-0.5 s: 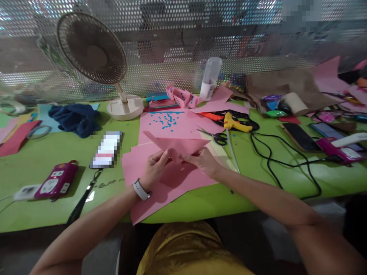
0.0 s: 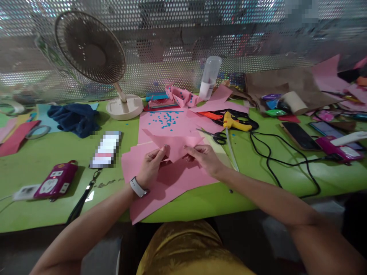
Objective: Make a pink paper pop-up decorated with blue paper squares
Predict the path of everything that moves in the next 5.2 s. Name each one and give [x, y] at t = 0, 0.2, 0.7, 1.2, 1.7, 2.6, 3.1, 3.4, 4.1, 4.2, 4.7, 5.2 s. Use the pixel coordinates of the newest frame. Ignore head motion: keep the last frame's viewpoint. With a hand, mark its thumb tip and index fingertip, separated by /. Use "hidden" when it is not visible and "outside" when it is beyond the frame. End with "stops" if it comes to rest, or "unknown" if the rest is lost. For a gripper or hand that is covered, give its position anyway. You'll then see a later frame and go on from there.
folded pink paper: [174, 144] [174, 145] [172, 147] [171, 148] [170, 148] [169, 147] [168, 147] [165, 151] [174, 163] [176, 158] [174, 150] [174, 152]
left hand: [167, 147]/[166, 158] [168, 148]/[168, 154] [182, 159]/[178, 154] [182, 160]/[180, 157] [181, 161]/[179, 158] [180, 159]/[179, 154] [180, 159]/[178, 156] [173, 159]/[173, 152] [170, 163]/[175, 152] [170, 164]/[173, 146] [171, 152]/[165, 160] [173, 156]/[173, 160]
right hand: [184, 147]/[185, 157] [185, 148]/[187, 160] [183, 151]/[187, 163] [183, 151]/[186, 161] [187, 147]/[190, 157] [187, 147]/[191, 153] [187, 147]/[189, 154] [195, 144]/[192, 143] [195, 149]/[187, 143] [194, 147]/[189, 145] [188, 151]/[188, 153] [185, 151]/[185, 153]

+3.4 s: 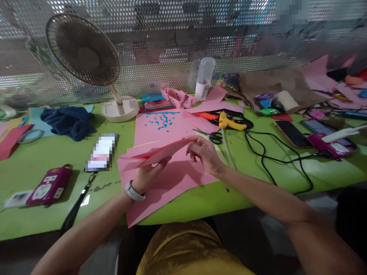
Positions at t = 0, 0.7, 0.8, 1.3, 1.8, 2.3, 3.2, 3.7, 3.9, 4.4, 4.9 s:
folded pink paper: [161, 153] [170, 164] [172, 159] [170, 152] [170, 154] [168, 153] [165, 152] [166, 151] [167, 144] [160, 142] [158, 142]
left hand: [169, 160]/[169, 153] [166, 164]/[171, 153] [166, 165]/[168, 148] [167, 153]/[162, 161] [169, 157]/[169, 161] [166, 155]/[165, 152] [163, 155]/[163, 158] [162, 154]/[165, 152] [148, 155]/[146, 130] [164, 154]/[166, 154] [160, 155]/[161, 153]
right hand: [190, 145]/[187, 143] [190, 149]/[183, 144] [190, 148]/[184, 145] [183, 151]/[184, 154] [181, 152]/[181, 153] [193, 142]/[188, 140] [187, 155]/[183, 143] [187, 155]/[182, 152] [189, 150]/[187, 146] [185, 153]/[185, 153] [185, 151]/[182, 143]

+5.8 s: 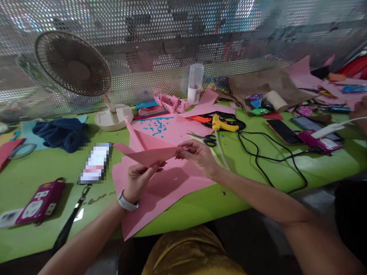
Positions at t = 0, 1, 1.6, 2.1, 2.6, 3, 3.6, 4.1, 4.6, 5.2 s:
folded pink paper: [149, 152] [153, 149] [161, 150] [156, 151] [157, 151] [160, 151] [168, 153] [159, 149] [157, 149] [168, 160]
left hand: [159, 165]/[160, 162] [156, 161]/[158, 158] [161, 164]/[158, 153] [161, 163]/[163, 164] [158, 162]/[162, 165] [161, 164]/[166, 168] [166, 166]/[168, 171] [156, 160]/[158, 166] [144, 153]/[158, 157] [158, 164]/[161, 160]
right hand: [179, 153]/[180, 147] [183, 146]/[183, 135] [175, 155]/[175, 156] [174, 160]/[175, 160] [174, 158]/[175, 159] [177, 157]/[178, 157] [169, 168]/[171, 170] [185, 148]/[190, 152] [176, 157]/[182, 161] [172, 162]/[189, 167]

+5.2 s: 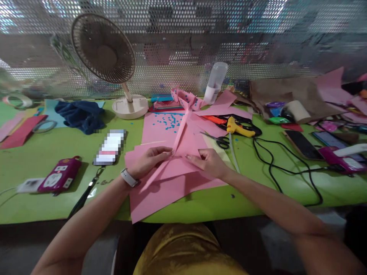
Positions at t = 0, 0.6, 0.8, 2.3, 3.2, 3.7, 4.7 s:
folded pink paper: [182, 154] [179, 151] [179, 151] [180, 150] [176, 144] [177, 144] [186, 147]
black-handled scissors: [219, 140] [216, 139] [217, 140] [236, 150] [234, 145] [221, 144] [217, 139]
left hand: [173, 156]/[174, 153] [165, 158]/[166, 151] [163, 158]/[165, 152] [166, 157]/[165, 151] [165, 152]/[162, 146] [164, 151]/[163, 146] [171, 152]/[171, 147]
right hand: [187, 157]/[203, 164] [215, 145]/[215, 144] [226, 145]/[224, 142] [239, 160]/[239, 143] [234, 152]/[232, 144] [220, 148]/[220, 139] [201, 148]/[212, 128]

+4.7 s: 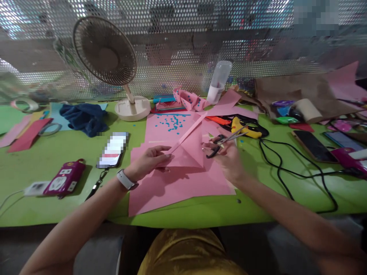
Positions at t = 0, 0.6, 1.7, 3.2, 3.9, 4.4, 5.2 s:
folded pink paper: [189, 150] [190, 154] [170, 141] stops
black-handled scissors: [221, 142] [220, 140] [204, 157] [197, 169] stops
left hand: [174, 156]/[173, 149] [166, 147]/[172, 148] [166, 148]/[167, 155] [168, 149]/[170, 157] [169, 150]/[169, 159] [172, 152]/[168, 159] [166, 150]/[169, 157]
right hand: [205, 151]/[217, 130] [207, 146]/[217, 130] [199, 161]/[196, 160] [192, 175]/[189, 176] [192, 175]/[192, 177] [192, 176]/[190, 176] [192, 179]/[188, 174]

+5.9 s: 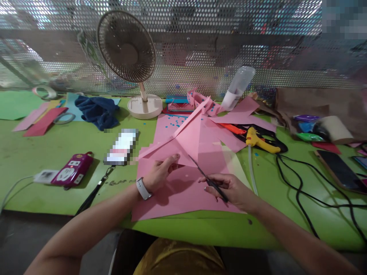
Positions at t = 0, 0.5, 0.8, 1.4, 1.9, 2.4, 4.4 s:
folded pink paper: [183, 145] [185, 146] [185, 146] [186, 148] [187, 149] [188, 151] [191, 157]
left hand: [178, 154]/[175, 166] [179, 157]/[182, 167] [180, 158]/[181, 168] [182, 160]/[185, 169] [183, 162]/[185, 171] [183, 162]/[186, 169] [188, 170]/[190, 179]

